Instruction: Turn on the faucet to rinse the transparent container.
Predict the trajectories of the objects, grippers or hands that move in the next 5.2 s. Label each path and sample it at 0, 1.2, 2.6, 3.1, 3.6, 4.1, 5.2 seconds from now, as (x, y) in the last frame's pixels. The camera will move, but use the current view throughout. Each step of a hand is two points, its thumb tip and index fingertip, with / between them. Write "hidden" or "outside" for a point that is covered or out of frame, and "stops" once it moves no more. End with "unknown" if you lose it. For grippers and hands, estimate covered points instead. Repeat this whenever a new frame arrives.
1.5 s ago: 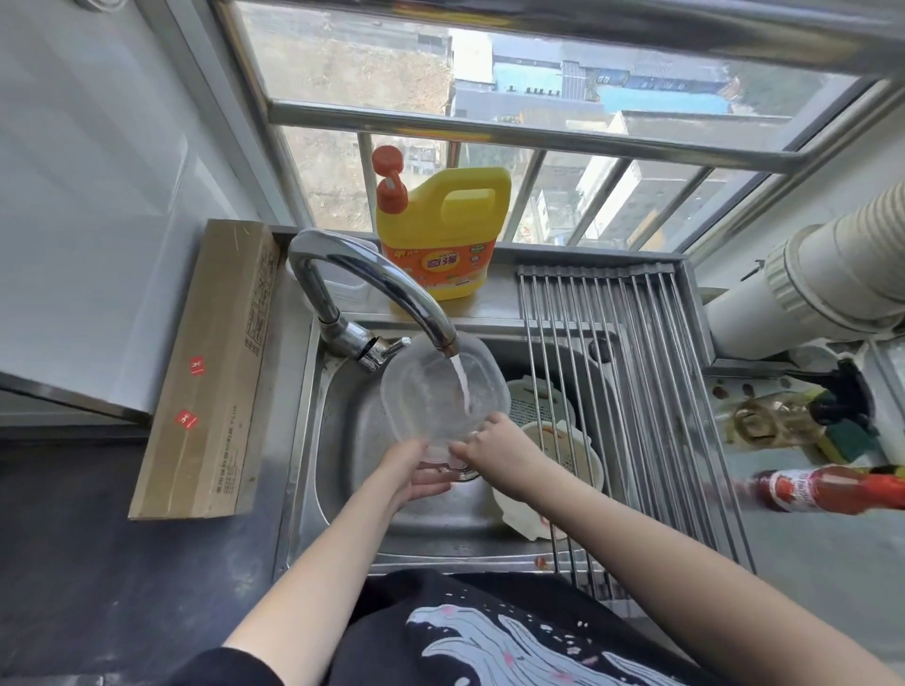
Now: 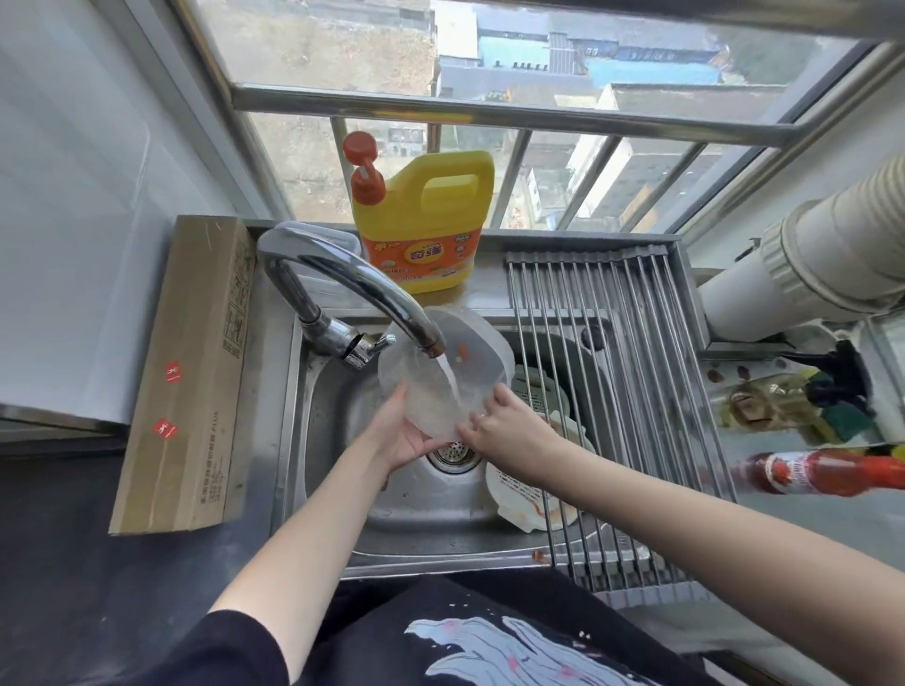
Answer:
transparent plastic container: (447, 371) (440, 408) (453, 377) (448, 387) (428, 412) (430, 402) (445, 406)
left hand: (409, 382)/(445, 397) (390, 423)/(392, 427) (396, 372)/(394, 376) (407, 375)/(397, 398) (345, 381)/(378, 410) (380, 359)/(403, 376) (390, 371)/(403, 384)
right hand: (498, 431)/(493, 436) (432, 404)/(431, 382) (448, 426)/(468, 367) (465, 430)/(465, 430) (493, 376)/(460, 396) (492, 373)/(494, 339) (391, 430)/(390, 370)

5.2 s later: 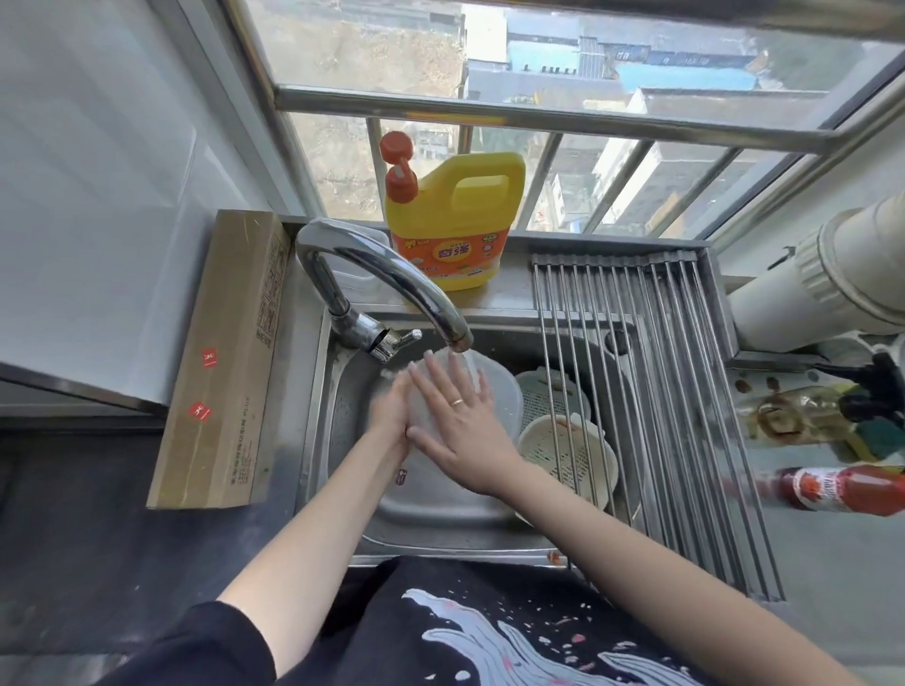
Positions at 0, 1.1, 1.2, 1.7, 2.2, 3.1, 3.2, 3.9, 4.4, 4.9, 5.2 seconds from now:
transparent plastic container: (467, 403) (462, 408) (464, 418) (463, 395) (476, 401) (475, 395) (468, 399) (462, 393) (470, 398) (487, 397) (493, 397)
left hand: (414, 367)/(426, 379) (425, 349)/(444, 368) (424, 352)/(445, 370) (407, 371)/(436, 380) (455, 343)/(488, 345) (420, 435)/(396, 396) (413, 417)/(369, 394) (409, 420)/(407, 408) (433, 428)/(423, 413) (464, 413)/(448, 394) (505, 433)/(493, 399)
right hand: (414, 422)/(415, 364) (447, 377)/(445, 334) (435, 378)/(440, 336) (507, 364)/(507, 345) (477, 372)/(489, 352) (531, 378)/(525, 346) (519, 371)/(514, 345) (490, 452)/(457, 409) (515, 394)/(546, 361) (525, 387)/(548, 347) (545, 391)/(558, 357)

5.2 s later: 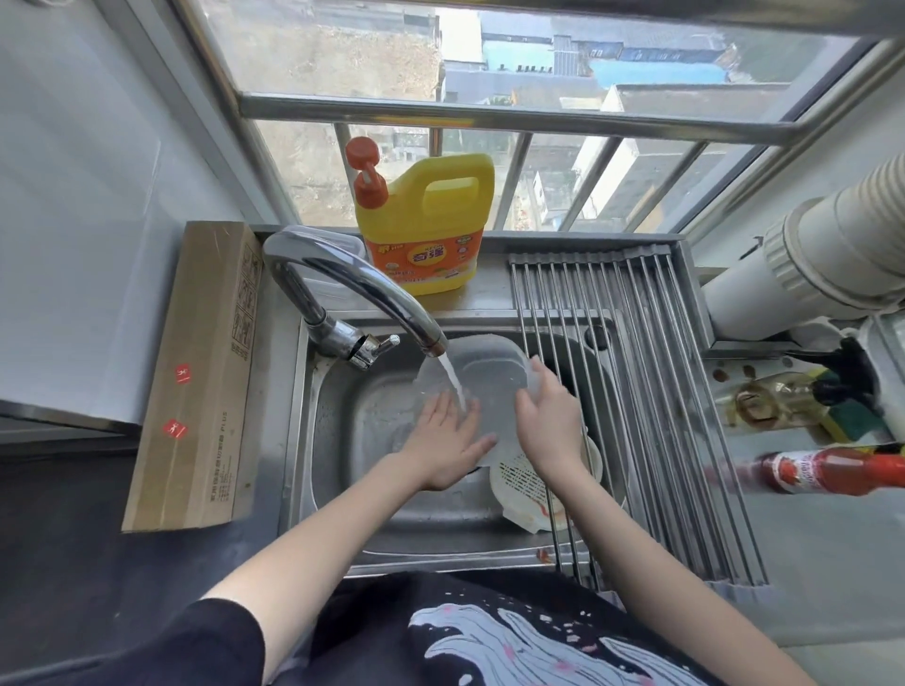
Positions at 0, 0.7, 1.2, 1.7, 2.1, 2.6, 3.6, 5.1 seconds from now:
transparent plastic container: (475, 399) (450, 403) (420, 422) (441, 394) (460, 412) (479, 428) (515, 449) (597, 368)
left hand: (489, 434)/(476, 400) (409, 434)/(409, 406) (368, 441)/(366, 456) (409, 410)/(392, 376) (416, 407)/(411, 357) (394, 386)/(441, 408) (482, 430)/(477, 428) (565, 347)/(536, 338)
right hand: (526, 391)/(538, 355) (484, 421)/(504, 399) (460, 456)/(464, 443) (495, 423)/(486, 403) (523, 376)/(472, 384) (475, 468)/(519, 440) (534, 464)/(523, 470) (661, 353)/(658, 373)

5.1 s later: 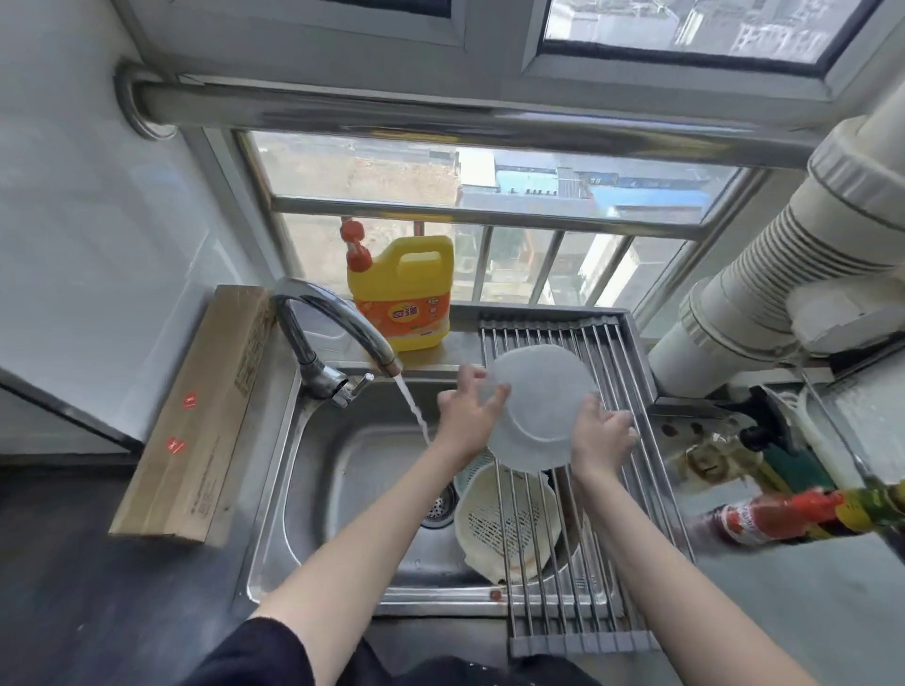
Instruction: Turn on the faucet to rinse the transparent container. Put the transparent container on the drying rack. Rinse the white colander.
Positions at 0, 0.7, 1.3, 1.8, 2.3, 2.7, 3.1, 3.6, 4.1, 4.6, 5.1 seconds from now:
transparent plastic container: (540, 406) (550, 346) stops
white plastic colander: (508, 521) (508, 521) (508, 521) (508, 521) (403, 453) (393, 452) (392, 466) (384, 464) (383, 453) (375, 456) (384, 449)
left hand: (507, 382)/(488, 379) (531, 337)/(499, 322) (368, 531)/(385, 521) (340, 533)/(351, 529) (357, 464)/(352, 469) (343, 437)/(360, 459) (350, 421)/(354, 456) (372, 419)/(345, 445) (371, 409)/(338, 433) (374, 420)/(336, 422) (378, 403)/(345, 415)
right hand: (593, 394)/(596, 414) (575, 351)/(588, 364) (450, 512)/(440, 484) (459, 516)/(448, 514) (415, 511)/(405, 504) (421, 504)/(416, 519) (457, 435)/(414, 427) (436, 463)/(394, 454) (436, 448)/(386, 426) (441, 459)/(397, 443) (443, 445)/(398, 422)

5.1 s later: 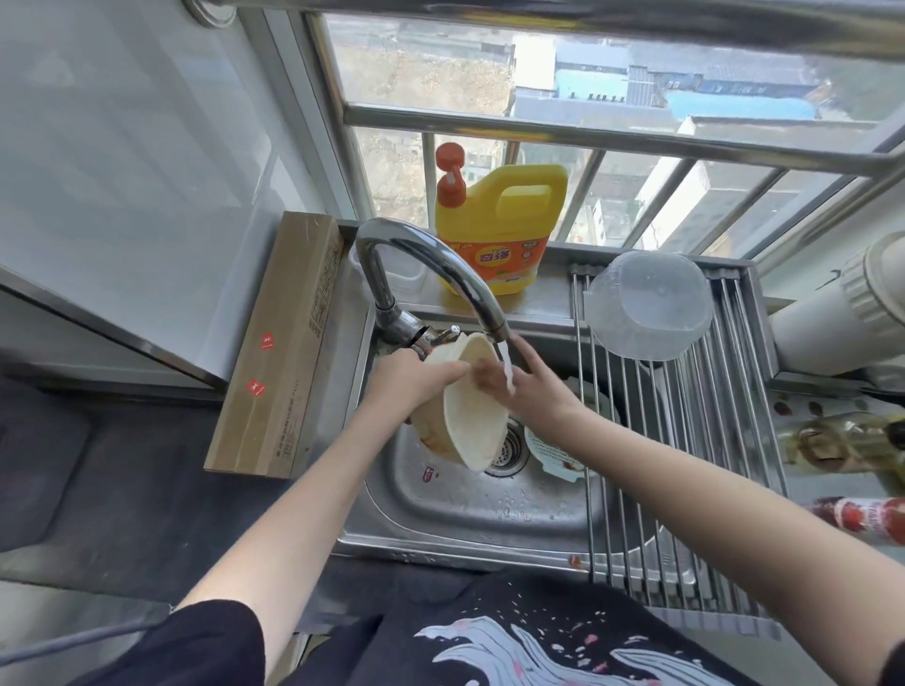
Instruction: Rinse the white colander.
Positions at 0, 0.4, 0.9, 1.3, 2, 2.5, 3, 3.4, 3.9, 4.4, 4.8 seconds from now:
white plastic colander: (461, 403) (463, 399) (483, 399) (481, 391) (481, 388) (480, 392) (478, 395) (482, 401) (490, 387) (481, 392) (495, 421)
left hand: (467, 362)/(425, 368) (476, 361)/(438, 378) (488, 378)/(455, 382) (481, 380)/(451, 373) (481, 391)/(446, 381) (478, 389)/(445, 387) (476, 386)/(443, 385) (483, 388)/(448, 384) (493, 394)/(452, 389) (464, 396)/(452, 401) (471, 421)/(471, 431)
right hand: (525, 406)/(478, 377) (519, 419)/(471, 389) (539, 423)/(502, 388) (529, 428)/(492, 384) (542, 427)/(500, 381) (533, 448)/(478, 426) (531, 437)/(479, 407) (536, 460)/(471, 438) (543, 447)/(497, 405) (524, 431)/(513, 400) (538, 512)/(519, 444)

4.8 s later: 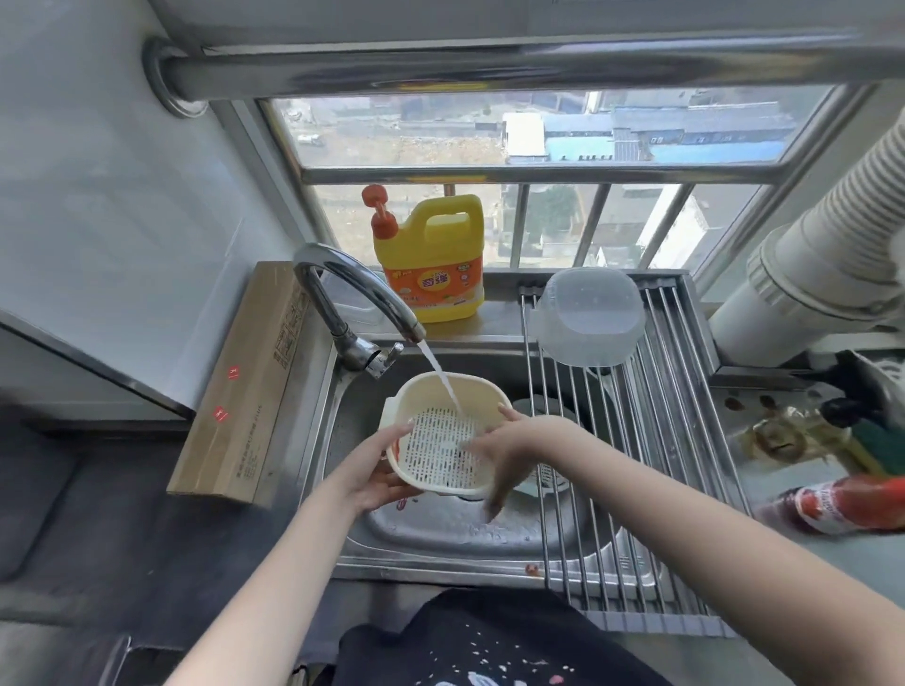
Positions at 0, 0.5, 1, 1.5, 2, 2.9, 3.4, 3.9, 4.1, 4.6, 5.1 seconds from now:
white plastic colander: (448, 434) (460, 417) (475, 431) (459, 397) (467, 406) (463, 396) (458, 411) (447, 427) (455, 415) (458, 416) (462, 420)
left hand: (416, 429)/(423, 443) (436, 455)/(450, 447) (437, 420)/(424, 432) (415, 422)/(430, 429) (407, 417)/(404, 418) (402, 402)/(401, 411) (398, 396)/(400, 404) (391, 400)/(385, 414) (399, 398)/(393, 418) (404, 403)/(394, 423) (410, 408)/(399, 428)
right hand: (479, 512)/(468, 452) (504, 384)/(502, 340) (483, 376)/(483, 373) (465, 436)/(483, 422) (456, 485)/(449, 423) (495, 447)/(486, 405) (470, 480)/(446, 440) (468, 472)/(457, 403) (466, 441)/(461, 380) (463, 433)/(468, 374) (457, 444)/(434, 389)

